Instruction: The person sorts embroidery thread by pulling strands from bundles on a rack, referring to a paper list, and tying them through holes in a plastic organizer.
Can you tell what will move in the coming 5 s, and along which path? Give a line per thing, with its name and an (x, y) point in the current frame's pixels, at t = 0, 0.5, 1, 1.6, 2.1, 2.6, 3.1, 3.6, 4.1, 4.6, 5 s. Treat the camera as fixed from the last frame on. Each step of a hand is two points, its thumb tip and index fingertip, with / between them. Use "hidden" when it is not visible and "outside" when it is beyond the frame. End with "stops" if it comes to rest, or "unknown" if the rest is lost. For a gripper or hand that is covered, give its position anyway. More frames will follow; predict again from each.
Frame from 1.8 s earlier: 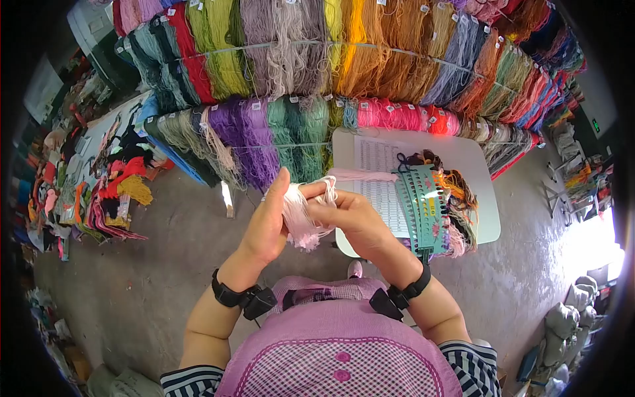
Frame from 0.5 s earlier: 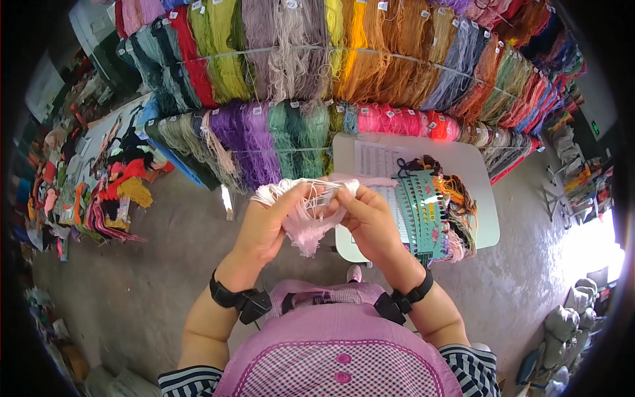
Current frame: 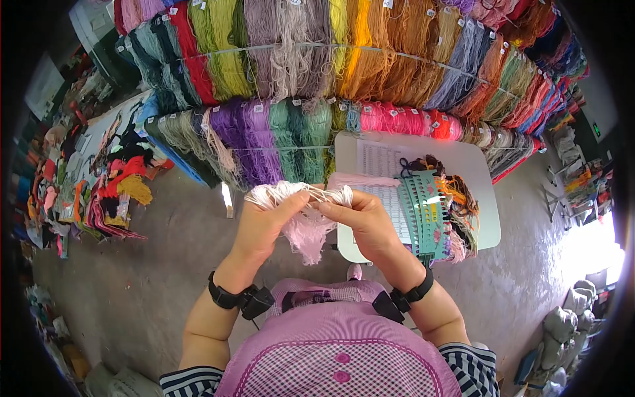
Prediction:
large pale pink thread bundle: (291, 203) (293, 204) (291, 203) (292, 201) (294, 205) (286, 210) (196, 215) (220, 195) (374, 175) (378, 174) (380, 170)
thin pale pink thread bunch: hidden hidden hidden hidden hidden hidden (483, 169) (529, 203) (465, 191) stops
teal plastic thread organizer: (424, 214) (424, 214) (424, 214) (424, 214) (424, 214) (424, 214) (424, 214) (424, 214) (426, 207) (425, 206) (431, 204)
left hand: (303, 192)/(316, 189) (298, 186)/(320, 185) (304, 190)/(317, 183) (310, 197)/(322, 188) (298, 185)/(316, 185) (278, 178)/(295, 189) (152, 195)/(153, 199) (257, 166)/(269, 151) (414, 177)/(410, 181) (419, 182)/(415, 178) (420, 176)/(420, 179)
right hand: (324, 208)/(317, 203) (320, 204)/(313, 199) (340, 187)/(329, 190) (326, 206)/(321, 200) (322, 203)/(312, 200) (347, 189)/(339, 192) (549, 156)/(551, 165) (559, 149)/(553, 154) (422, 178)/(421, 176) (424, 175)/(427, 175) (427, 181)/(426, 177)

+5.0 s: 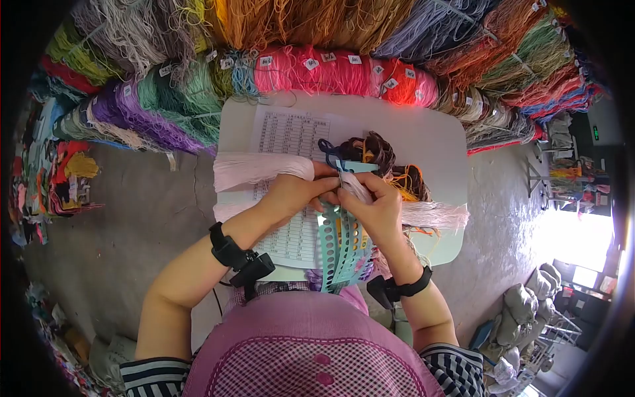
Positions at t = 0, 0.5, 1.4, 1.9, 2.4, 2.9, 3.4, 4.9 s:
large pale pink thread bundle: (270, 168) (264, 169) (271, 173) (220, 180) (252, 167) (257, 170) (259, 172) (280, 151)
thin pale pink thread bunch: (409, 212) (404, 212) (404, 204) (288, 177) (288, 176) (297, 183) (296, 185) (309, 175)
left hand: (335, 181)/(339, 179) (322, 182)/(323, 181) (328, 192)/(346, 184) (238, 173)/(247, 155) (304, 167)/(306, 166) (305, 169)/(304, 176) (307, 187)/(303, 186) (322, 182)/(327, 169)
right hand: (342, 194)/(348, 181) (343, 192)/(355, 174) (343, 188)/(357, 167) (335, 192)/(326, 170) (329, 181)/(328, 177) (333, 198)/(332, 186) (328, 193)/(329, 181) (350, 168)/(352, 162)

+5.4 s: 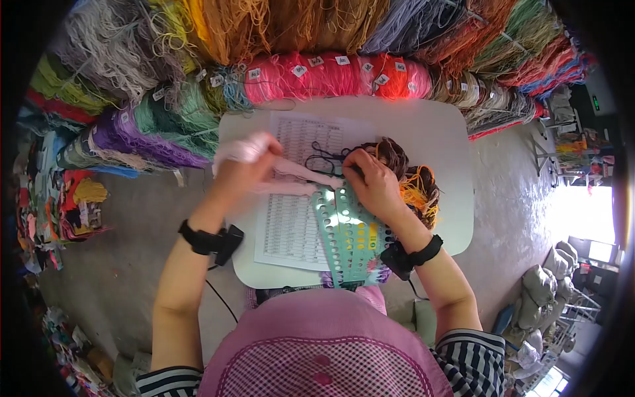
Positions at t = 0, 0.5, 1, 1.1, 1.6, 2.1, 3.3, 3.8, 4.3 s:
large pale pink thread bundle: (243, 151) (164, 239) (124, 295) (122, 300) (117, 313) (125, 313) (137, 328) (142, 339) (140, 332)
thin pale pink thread bunch: (296, 170) (266, 156) stops
left hand: (273, 157)/(276, 150) (121, 208)/(187, 184) (119, 297)/(135, 274) (120, 303)/(135, 290) (123, 326)/(128, 309) (141, 325)/(138, 306) (152, 343)/(154, 333) (188, 361)/(166, 355) (147, 335)/(156, 317)
right hand: (349, 171)/(350, 164) (205, 233)/(202, 228) (141, 301)/(141, 292) (143, 308)/(143, 298) (152, 326)/(151, 318) (160, 326)/(160, 321) (174, 324)/(172, 322) (165, 345)/(170, 336) (163, 349)/(160, 334)

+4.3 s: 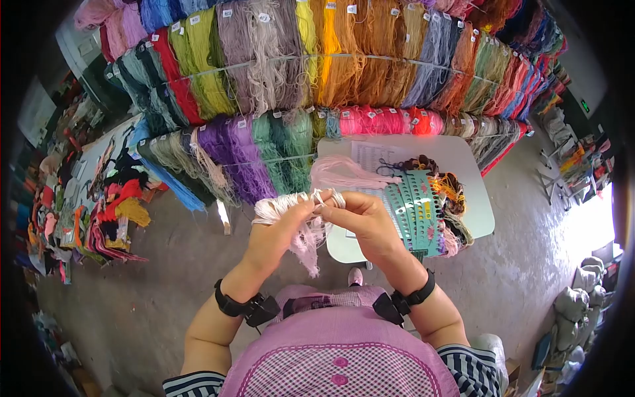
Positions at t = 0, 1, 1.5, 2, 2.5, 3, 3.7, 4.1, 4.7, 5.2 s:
left hand: (308, 205)/(320, 194) (313, 210)/(317, 196) (293, 190)/(317, 179) (295, 189)/(308, 184) (299, 187)/(319, 188) (299, 198)/(310, 189) (296, 198)/(304, 192) (296, 189)/(312, 183) (289, 184)/(309, 185) (286, 184)/(307, 185)
right hand: (326, 210)/(319, 208) (325, 208)/(322, 210) (322, 202)/(313, 210) (325, 197)/(315, 207) (316, 206)/(308, 205) (332, 197)/(323, 194) (321, 204)/(314, 199) (315, 206)/(306, 202) (335, 192)/(322, 200) (330, 194)/(316, 197)

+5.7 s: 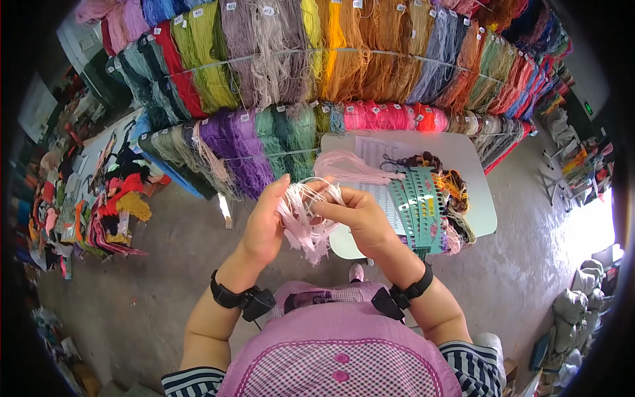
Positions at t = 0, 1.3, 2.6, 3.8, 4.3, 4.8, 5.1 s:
large pale pink thread bundle: (301, 216) (303, 215) (293, 205) (221, 210) (238, 189) (382, 166) (385, 166)
thin pale pink thread bunch: hidden hidden hidden (471, 176) (518, 183) (462, 184) (459, 188)
left hand: (277, 172)/(326, 181) (285, 175)/(328, 185) (306, 190)/(317, 184) (155, 187)/(157, 187) (258, 146)/(268, 149) (412, 169)/(415, 174) (416, 169)/(417, 174)
right hand: (317, 208)/(311, 208) (315, 208)/(308, 209) (334, 192)/(327, 188) (535, 147)/(537, 156) (530, 139)/(529, 141) (424, 169)/(424, 170) (421, 176)/(425, 176)

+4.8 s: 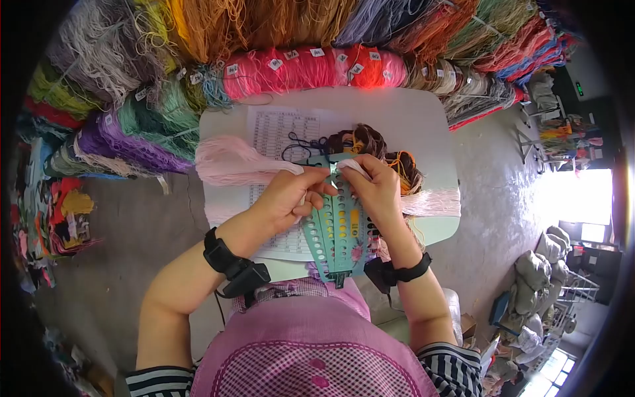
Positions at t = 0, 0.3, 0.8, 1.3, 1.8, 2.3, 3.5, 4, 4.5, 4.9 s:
large pale pink thread bundle: (273, 169) (276, 169) (276, 167) (270, 165) (265, 155) (275, 173) (206, 165) (252, 171) (257, 176) (230, 166)
thin pale pink thread bunch: (409, 201) (406, 200) (404, 200) (402, 199) (399, 192) (394, 183) (278, 181) (297, 184) (303, 183) (283, 180)
teal plastic thread organizer: (335, 218) (333, 220) (333, 223) (334, 222) (333, 218) (337, 224) (329, 223) (327, 225) (328, 223) (321, 225)
left hand: (323, 173)/(332, 175) (329, 174)/(334, 177) (340, 180)/(343, 183) (319, 176)/(320, 175) (290, 157)/(302, 160) (332, 195)/(336, 189) (210, 179)/(231, 169) (290, 160)/(288, 179) (299, 168)/(299, 183) (268, 176)/(267, 174)
right hand: (347, 170)/(349, 168) (345, 175)/(351, 173) (341, 191)/(348, 180) (344, 186)/(356, 172) (343, 183)/(352, 170) (334, 183)/(337, 153) (318, 189)/(318, 181) (319, 188)/(316, 179) (320, 188)/(321, 178) (316, 188)/(315, 174)

